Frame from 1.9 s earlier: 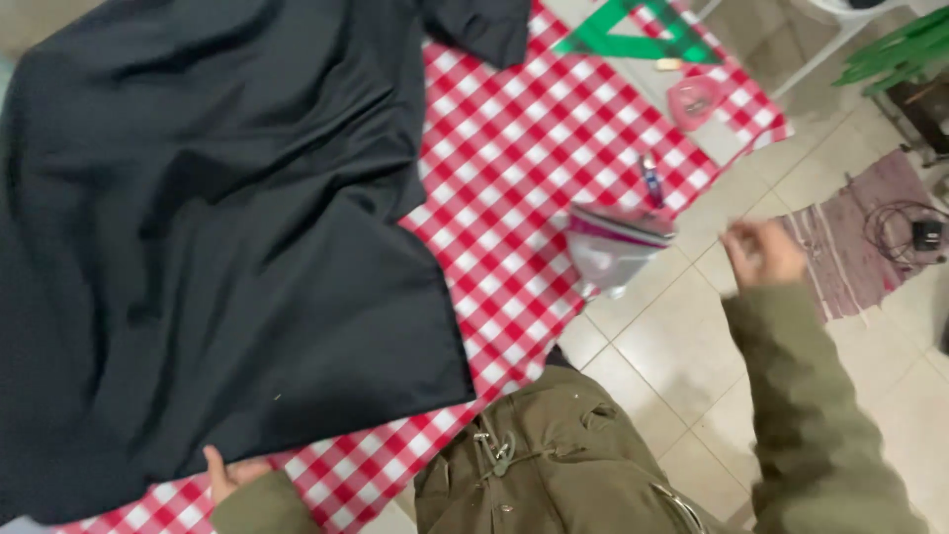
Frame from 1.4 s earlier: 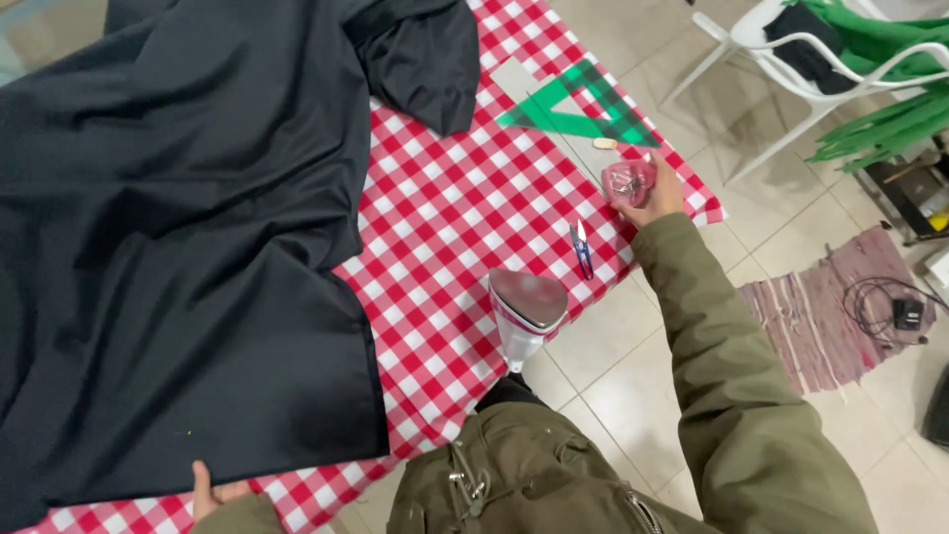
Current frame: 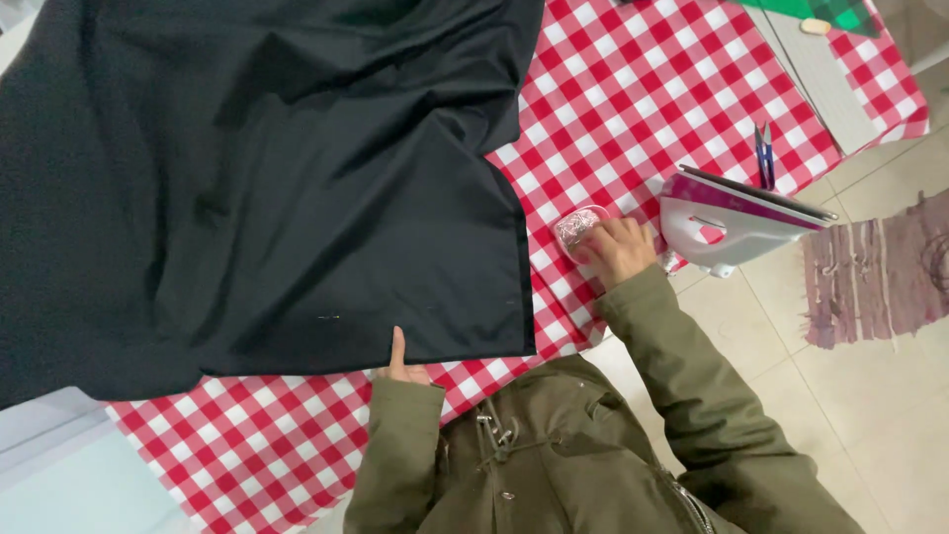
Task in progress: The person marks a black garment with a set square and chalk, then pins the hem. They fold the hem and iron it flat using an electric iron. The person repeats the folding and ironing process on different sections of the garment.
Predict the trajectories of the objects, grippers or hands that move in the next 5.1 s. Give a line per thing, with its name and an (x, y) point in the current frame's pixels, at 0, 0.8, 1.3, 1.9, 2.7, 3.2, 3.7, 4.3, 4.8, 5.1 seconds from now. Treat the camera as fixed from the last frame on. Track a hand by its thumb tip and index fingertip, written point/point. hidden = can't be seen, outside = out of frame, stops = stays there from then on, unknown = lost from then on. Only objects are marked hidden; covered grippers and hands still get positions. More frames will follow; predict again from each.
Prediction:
black garment: (274, 193) (274, 202) (272, 200) (262, 224) (255, 246) (274, 229) (275, 229) (268, 229) (266, 208) (282, 194)
left hand: (401, 358)/(393, 332) (398, 375)/(392, 341) (394, 368)/(397, 358) (414, 367)/(400, 335) (418, 330)/(420, 320) (438, 358)/(429, 319) (423, 328)/(438, 331) (426, 324)/(419, 324) (410, 329)/(425, 320) (431, 327)/(468, 323)
right hand: (588, 251)/(585, 242) (579, 244)/(587, 235) (588, 243)/(595, 242) (586, 247)/(586, 234) (440, 325)/(436, 318) (454, 312)/(452, 306) (450, 318)/(448, 313) (449, 319)/(458, 313) (500, 305)/(506, 296) (579, 250)/(579, 241)

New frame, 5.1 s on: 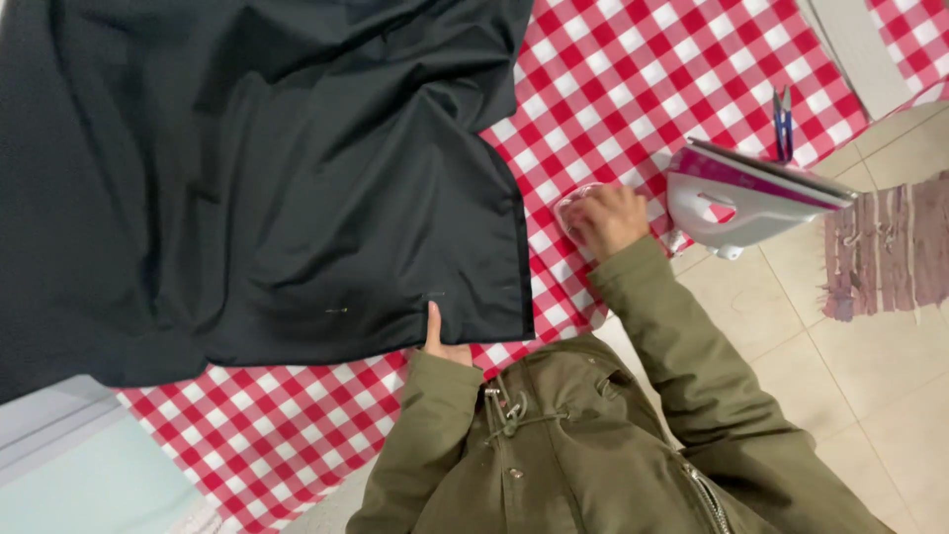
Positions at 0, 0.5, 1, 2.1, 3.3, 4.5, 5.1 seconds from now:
black garment: (267, 178) (251, 188) (252, 184) (250, 197) (242, 206) (266, 107) (253, 166)
left hand: (430, 307)/(467, 301) (422, 315)/(452, 305) (434, 320)/(444, 313) (472, 335)/(462, 305) (483, 300)/(487, 325) (470, 291)/(477, 320) (492, 283)/(500, 325)
right hand: (575, 219)/(574, 211) (564, 227)/(569, 219) (573, 216)/(582, 209) (566, 220)/(575, 215) (571, 230)/(562, 221) (553, 215)/(549, 197) (563, 256)/(566, 252)

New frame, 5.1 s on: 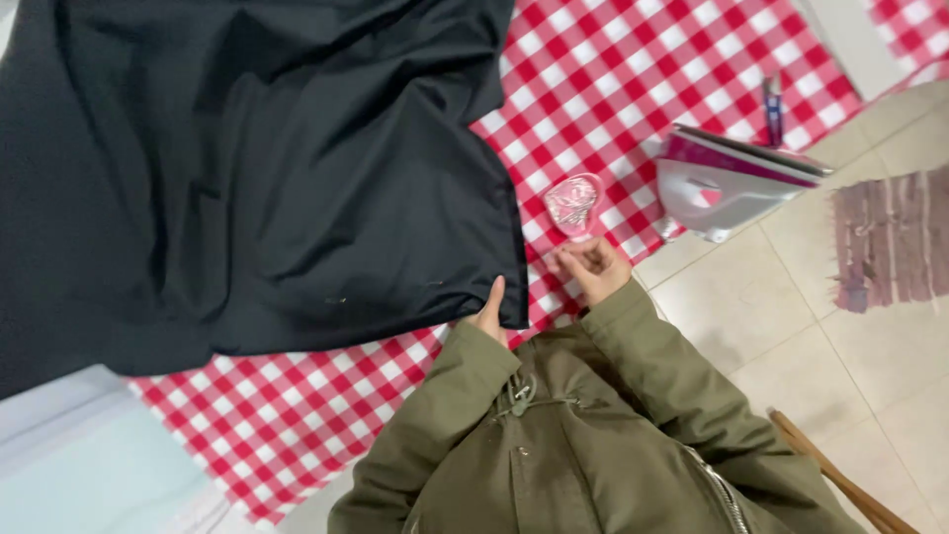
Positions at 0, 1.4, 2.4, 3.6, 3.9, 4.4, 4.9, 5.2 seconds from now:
black garment: (259, 178) (262, 199) (266, 198) (293, 147) (241, 177) (285, 182) (292, 181) (292, 188)
sewing pin: (555, 254) (518, 287) (523, 289) hidden hidden (573, 110) stops
left hand: (498, 284)/(507, 325) (503, 287)/(499, 338) (503, 293)/(503, 285) (180, 347)/(205, 308) (159, 402)/(182, 368) (239, 380)/(258, 359) (233, 381)/(261, 364) (237, 378)/(274, 353)
right hand: (567, 255)/(570, 251) (524, 284)/(528, 285) (530, 289)/(533, 288) outside (660, 6)/outside (608, 175)/(609, 136) (587, 224)/(586, 214) (586, 224)/(589, 216)

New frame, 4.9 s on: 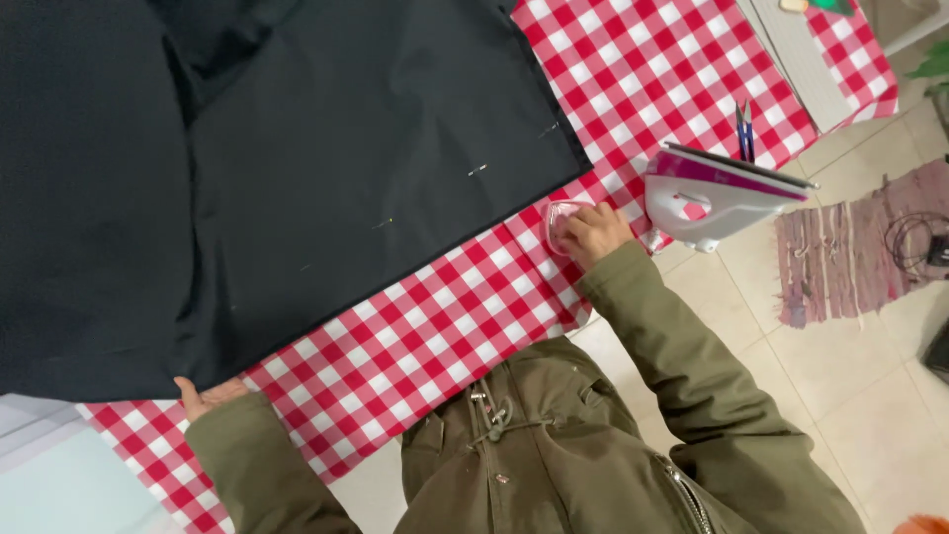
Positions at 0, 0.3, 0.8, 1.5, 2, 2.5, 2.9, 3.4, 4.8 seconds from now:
black garment: (259, 171) (259, 177) (258, 181) (246, 177) (250, 182) (246, 191) (271, 186) (243, 198) (265, 192)
left hand: (172, 381)/(206, 364) (177, 379)/(221, 353) (175, 385)/(224, 382) (168, 388)/(211, 399) (173, 384)/(222, 391) (177, 385)/(211, 396) (173, 377)/(202, 385) (252, 338)/(265, 327) (302, 312)/(322, 290)
right hand: (567, 242)/(566, 232) (564, 243)/(567, 235) (573, 239)/(579, 229) (557, 233)/(564, 230) (565, 233)/(569, 216) (540, 248)/(537, 239) (452, 312)/(450, 305) (470, 299)/(469, 291) (357, 289)/(350, 284)

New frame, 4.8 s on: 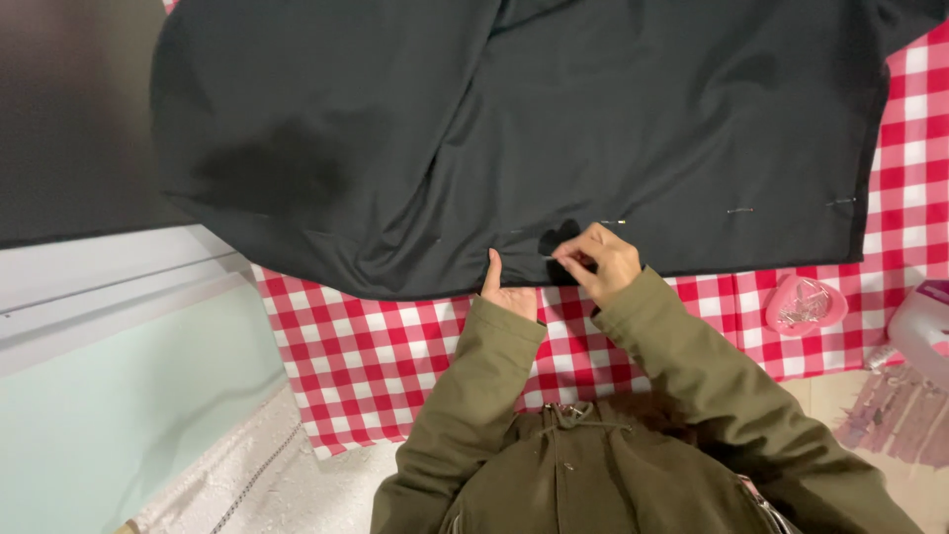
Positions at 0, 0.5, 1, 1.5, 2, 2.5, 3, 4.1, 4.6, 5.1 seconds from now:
black garment: (504, 126) (509, 129) (510, 129) (508, 125) (515, 128) (506, 115) (522, 83) (580, 73) (513, 113) (498, 144)
sewing pin: (550, 258) (537, 239) (525, 232) (525, 234) (527, 241) (696, 261) stops
sewing pin: hidden hidden hidden hidden hidden (571, 242) (652, 248) hidden hidden hidden
left hand: (487, 256)/(506, 241) (488, 258)/(509, 246) (492, 257)/(510, 240) (493, 255)/(515, 241) (497, 256)/(514, 240) (484, 260)/(499, 241) (468, 259)/(488, 237) (302, 219)/(327, 191) (280, 278)/(282, 252) (309, 266)/(333, 243)
right hand: (563, 259)/(560, 252) (549, 243)/(547, 232) (540, 232)/(539, 227) (534, 229)/(533, 226) (534, 235)/(537, 228) (591, 243)/(587, 230) (678, 252)/(678, 248) (762, 161)/(777, 124) (782, 219)/(800, 190) (755, 305)/(760, 292)

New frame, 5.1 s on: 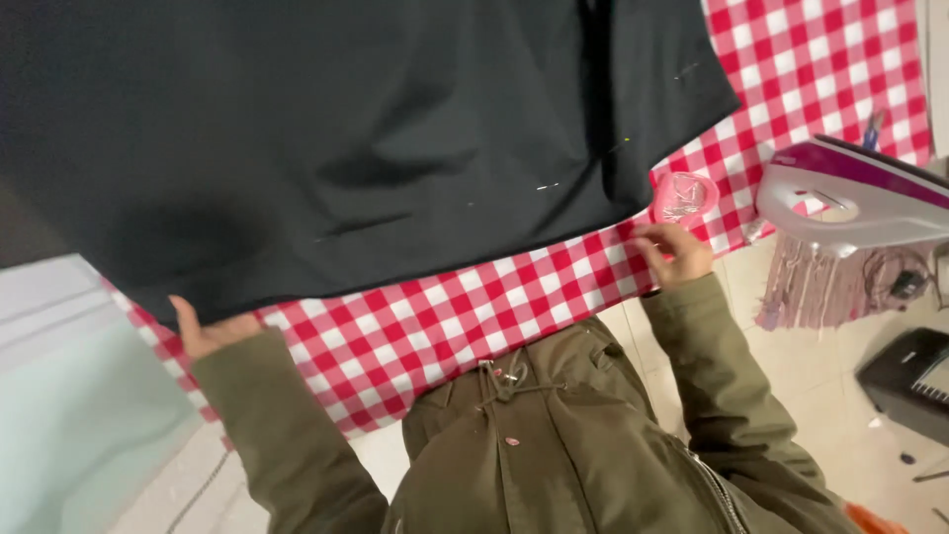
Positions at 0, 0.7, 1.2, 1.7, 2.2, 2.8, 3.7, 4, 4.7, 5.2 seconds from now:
black garment: (356, 126) (399, 128) (389, 130) (404, 122) (423, 115) (420, 122) (452, 34) (452, 34) (452, 34) (494, 1)
pink heart-shaped pin box: (684, 197) (684, 197) (684, 197) (684, 197) (684, 197) (684, 197) (684, 197) (663, 258) (730, 159) (868, 172)
white and purple electric iron: (848, 196) (848, 196) (848, 196) (848, 196) (848, 196) (848, 196) (848, 196) (848, 196) (762, 278) (825, 271)
left hand: (180, 294)/(207, 265) (409, 261)/(435, 240) (411, 257)/(431, 245) (422, 251)/(432, 250) (428, 247)/(441, 253) (431, 253)/(443, 257) (586, 321)/(594, 291) (633, 289)/(682, 246) (696, 179)/(755, 142) (713, 181)/(755, 146)
right hand: (641, 245)/(644, 232) (555, 288)/(554, 280) (569, 296)/(571, 286) (483, 228)/(485, 223) (488, 225)/(486, 221) (486, 230)/(484, 224) (692, 339)/(693, 335) (710, 316)/(760, 302) (718, 311)/(755, 296) (784, 291)/(845, 284)

